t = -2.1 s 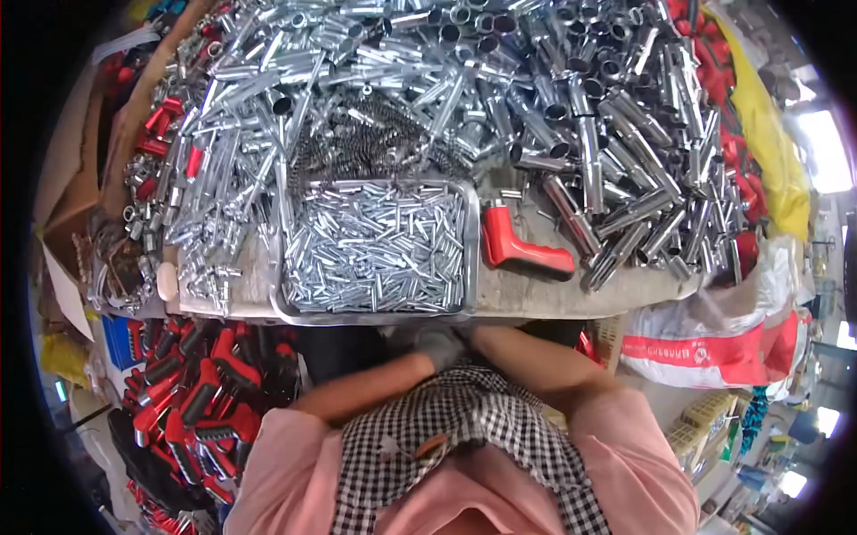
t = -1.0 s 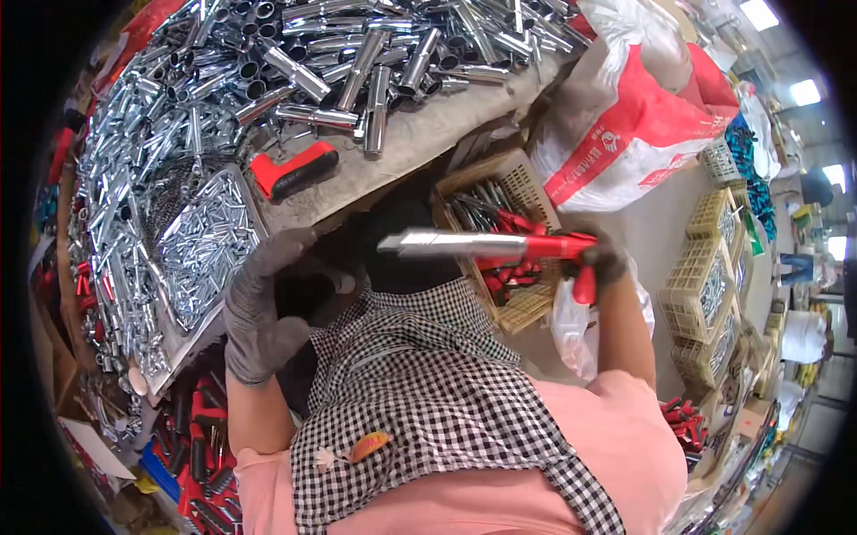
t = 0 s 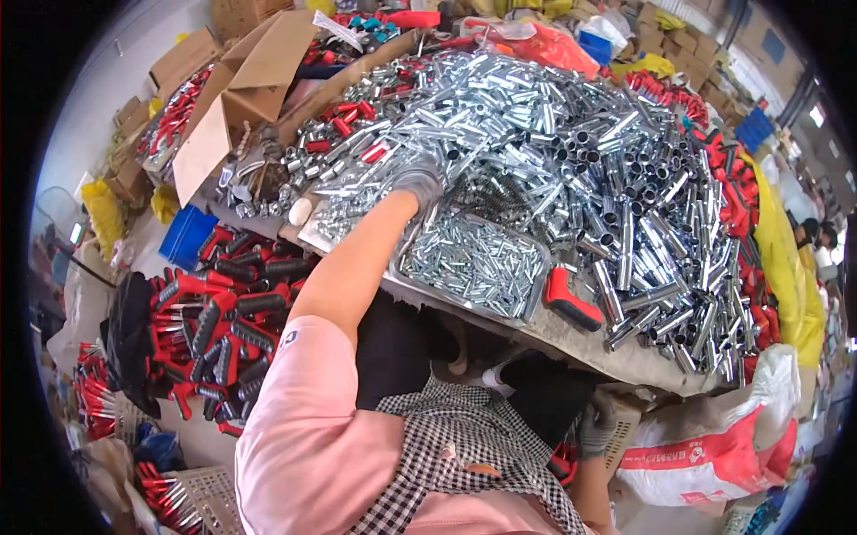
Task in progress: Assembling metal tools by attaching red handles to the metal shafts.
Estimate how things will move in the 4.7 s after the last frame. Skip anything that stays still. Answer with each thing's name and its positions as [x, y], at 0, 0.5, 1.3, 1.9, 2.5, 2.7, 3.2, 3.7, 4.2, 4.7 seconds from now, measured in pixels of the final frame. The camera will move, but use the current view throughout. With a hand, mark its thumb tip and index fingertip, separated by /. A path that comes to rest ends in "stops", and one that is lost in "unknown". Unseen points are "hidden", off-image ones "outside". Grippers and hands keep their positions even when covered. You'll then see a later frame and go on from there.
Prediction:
slim steel shaft: hidden [500, 243] [539, 306] [572, 313] [536, 348] [528, 355] [539, 338] [548, 330] [541, 337] [548, 386]
left hand: [465, 187]/[457, 178] [501, 268]/[494, 214] [551, 287]/[566, 252] [560, 179]/[567, 168] [540, 349]/[549, 332] [524, 371]/[536, 352] [466, 191]/[451, 180] [377, 127]/[366, 117] [485, 317]/[513, 296] [531, 394]/[550, 380]
right hand: [593, 413]/[594, 406] [489, 324]/[519, 287] [537, 343]/[503, 325] [560, 337]/[574, 315] [534, 366]/[556, 323] [503, 388]/[536, 325] [539, 367]/[546, 341] [551, 355]/[557, 338] [551, 362]/[557, 339] [530, 398]/[556, 347]

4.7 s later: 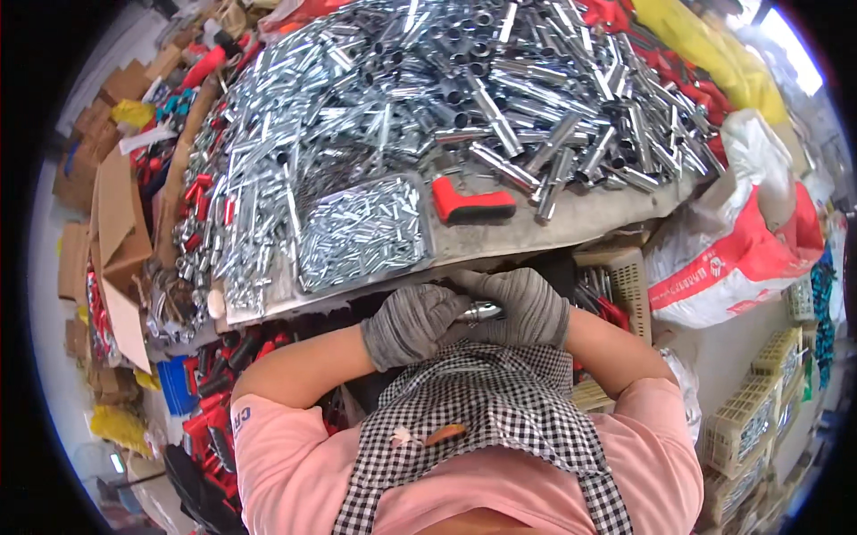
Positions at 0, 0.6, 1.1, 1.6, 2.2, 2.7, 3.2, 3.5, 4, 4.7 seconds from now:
slim steel shaft: [479, 312] [587, 245] [556, 214] [490, 294] [465, 323] [483, 288] [480, 298] [466, 317] [467, 337] [460, 343]
chrome outer tube: hidden hidden [505, 107] [414, 291] [434, 327] [442, 277] [432, 288] [432, 314] [437, 334] [430, 344]
left hand: [471, 330]/[478, 303] [551, 153]/[543, 127] [478, 123]/[477, 120] [376, 286]/[389, 274] [426, 310]/[431, 317] [391, 226]/[390, 217] [357, 213]/[359, 203] [409, 292]/[409, 289] [418, 330]/[413, 329] [437, 359]/[427, 334]
right hand: [472, 335]/[453, 271] [589, 264]/[589, 251] [558, 235]/[560, 223] [508, 307]/[504, 280] [454, 354]/[443, 300] [466, 303]/[465, 287] [458, 317]/[462, 294] [443, 343]/[445, 313] [450, 349]/[447, 317] [463, 351]/[449, 323]

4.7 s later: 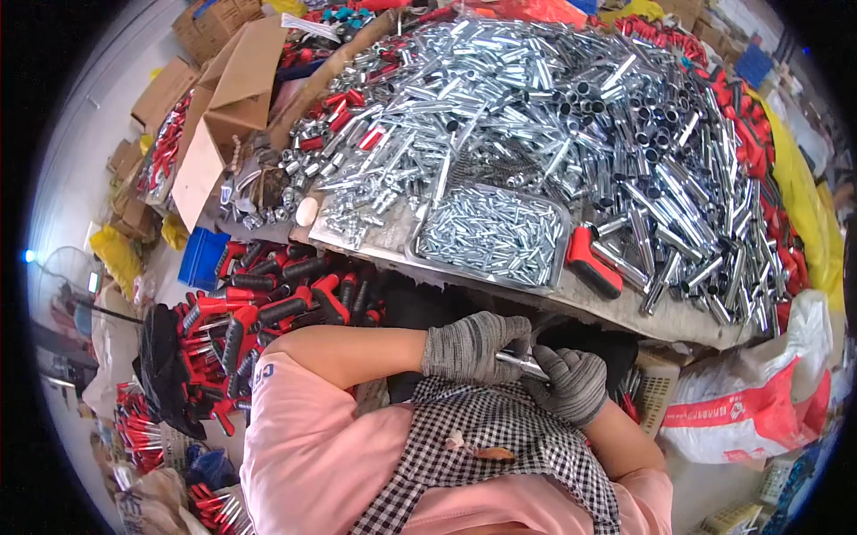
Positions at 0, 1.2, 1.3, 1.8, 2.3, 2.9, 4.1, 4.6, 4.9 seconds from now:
slim steel shaft: [537, 372] [534, 332] [545, 324] [543, 324] [547, 348] [519, 358] [457, 380] [451, 374] [451, 375]
chrome outer tube: [514, 360] [502, 296] [518, 284] [523, 276] [526, 296] [489, 314] [466, 351] [458, 349] hidden
red cylindrical sleeve: [371, 139] [371, 139] [370, 136] [362, 120] [465, 258] [476, 256] [478, 306] [468, 300] [467, 300]
left hand: [518, 376]/[519, 350] [430, 189]/[436, 162] [383, 132]/[375, 115] [357, 122]/[356, 114] [461, 254]/[473, 225] [464, 243]/[484, 226] [469, 317]/[494, 308] [478, 320]/[484, 318] [487, 322]/[481, 319]
right hand: [532, 379]/[541, 350] [529, 343]/[533, 299] [533, 334]/[538, 294] [534, 343]/[528, 305] [547, 365]/[529, 323] [527, 377]/[497, 341] [515, 299]/[516, 285] [496, 137]/[502, 128] [517, 104]/[523, 98]

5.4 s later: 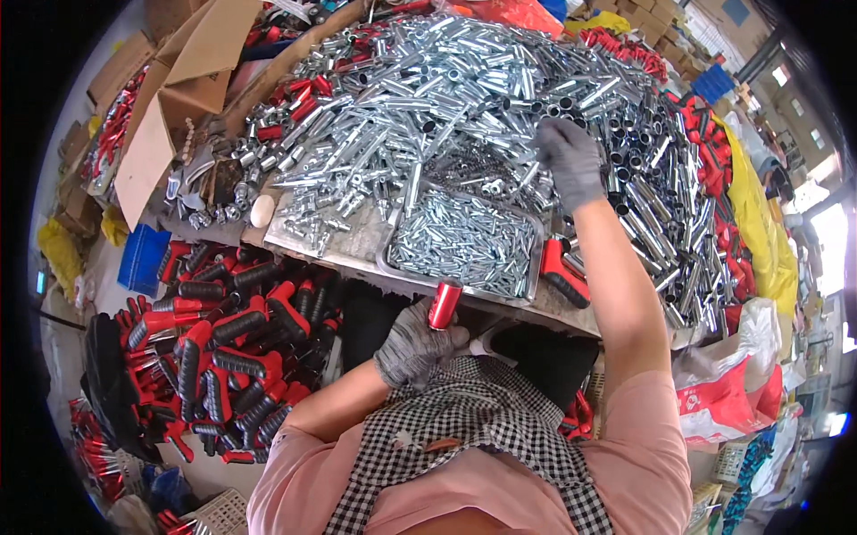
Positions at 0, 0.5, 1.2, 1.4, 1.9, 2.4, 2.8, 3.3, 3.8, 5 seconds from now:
chrome outer tube: hidden hidden hidden hidden hidden hidden [420, 275] [423, 262] [427, 248] hidden
red cylindrical sleeve: [443, 305] [480, 358] [474, 343] [469, 337] [480, 369] [493, 393] [506, 335] [494, 371] [510, 330] [490, 371]
red and black pistol-grip handle: [561, 274] [561, 274] [560, 254] [618, 319] [558, 383] [560, 381] [547, 387] [564, 371] [544, 390] [554, 362]
dark coil spring: hidden hidden [509, 333] [509, 333] [512, 373] hidden hidden hidden hidden hidden
left hand: [467, 335]/[455, 325] [481, 385]/[478, 361] [477, 365]/[467, 342] [458, 350]/[457, 331] [459, 377]/[464, 351] [464, 417]/[483, 398] [479, 318]/[487, 303] [468, 390]/[469, 370] [482, 308]/[495, 290] [463, 384]/[455, 360]
right hand: [539, 130]/[535, 130] [527, 359]/[520, 348] [562, 269]/[571, 229] [626, 334]/[608, 277] [557, 393]/[546, 364] [553, 404]/[529, 400] [557, 356]/[516, 355] [548, 384]/[535, 361] [551, 366]/[510, 354] [532, 384]/[523, 357]

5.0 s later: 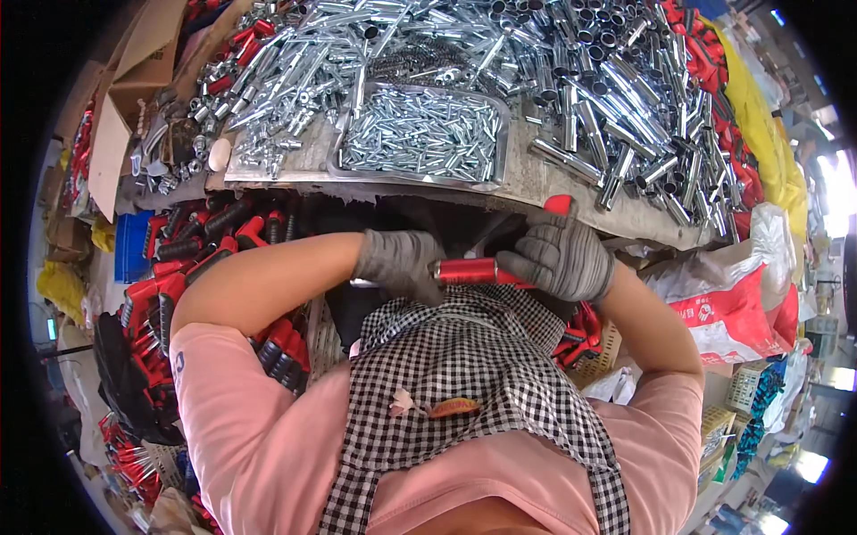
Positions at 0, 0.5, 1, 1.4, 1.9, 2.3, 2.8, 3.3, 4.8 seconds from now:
chrome outer tube: hidden hidden [293, 144] [318, 228] [335, 223] hidden hidden hidden hidden
red cylindrical sleeve: [466, 270] [447, 276] [342, 207] hidden hidden hidden hidden hidden hidden
red and black pistol-grip handle: [538, 254] [511, 270] [386, 266] [318, 311] [319, 299] [306, 300] hidden hidden hidden
small steel nozzle tip: hidden hidden hidden hidden [327, 196] [315, 214] [308, 211] stops
left hand: [438, 287]/[428, 263] [416, 291]/[420, 271] [264, 159]/[286, 138] [319, 257]/[335, 241] [330, 234]/[349, 204] [330, 233]/[330, 194] [311, 226]/[324, 205] [311, 218]/[320, 204] [311, 225]/[318, 218]
right hand: [515, 281]/[502, 250] [498, 290]/[476, 262] [385, 289]/[363, 221] [289, 172]/[280, 160] [324, 182]/[322, 178] [296, 205]/[265, 187] [244, 121]/[230, 99] [252, 119]/[226, 111] [375, 17]/outside

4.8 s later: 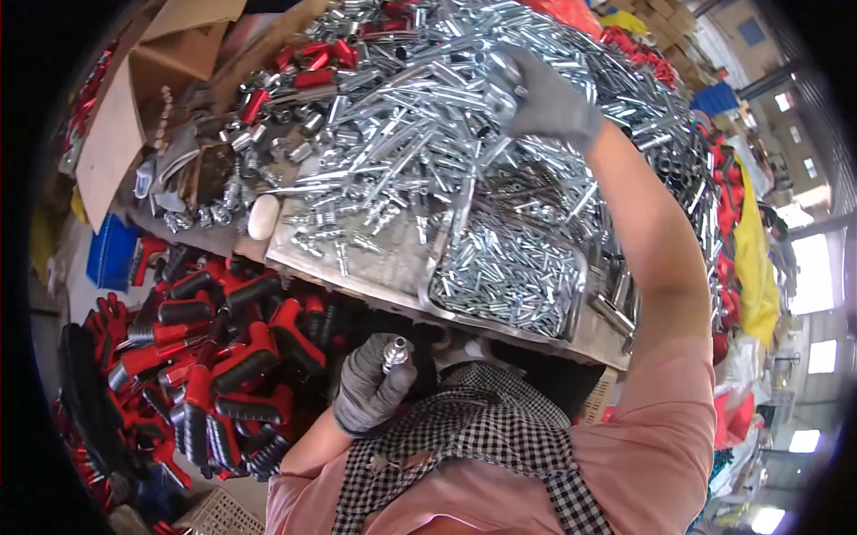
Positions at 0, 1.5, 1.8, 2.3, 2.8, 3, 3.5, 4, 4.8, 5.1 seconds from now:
red and black pistol-grip handle: hidden [451, 444] [445, 439] [434, 430] [423, 421] [429, 425] [507, 428] [525, 389] hidden hidden
small steel nozzle tip: [396, 352] hidden [543, 387] [550, 399] [552, 398] [515, 384] [379, 319] hidden hidden hidden
short steel end cap: [501, 80] [527, 411] [521, 396] [526, 406] [530, 405] [525, 410] [400, 340] hidden hidden hidden
left hand: [410, 375]/[404, 356] [514, 418]/[523, 388] [513, 415]/[515, 389] [517, 420]/[517, 392] [514, 420]/[516, 393] [520, 422]/[521, 398] [452, 351]/[448, 346] [511, 357]/[518, 349] [498, 360]/[501, 361] [498, 363]/[500, 362]
right hand: [499, 123]/[491, 61] [537, 422]/[528, 399] [537, 422]/[544, 363] [549, 424]/[552, 379] [557, 414]/[563, 382] [546, 418]/[540, 406] [514, 436]/[520, 389] [527, 382]/[518, 378] [503, 348]/[505, 337] [468, 362]/[467, 347]

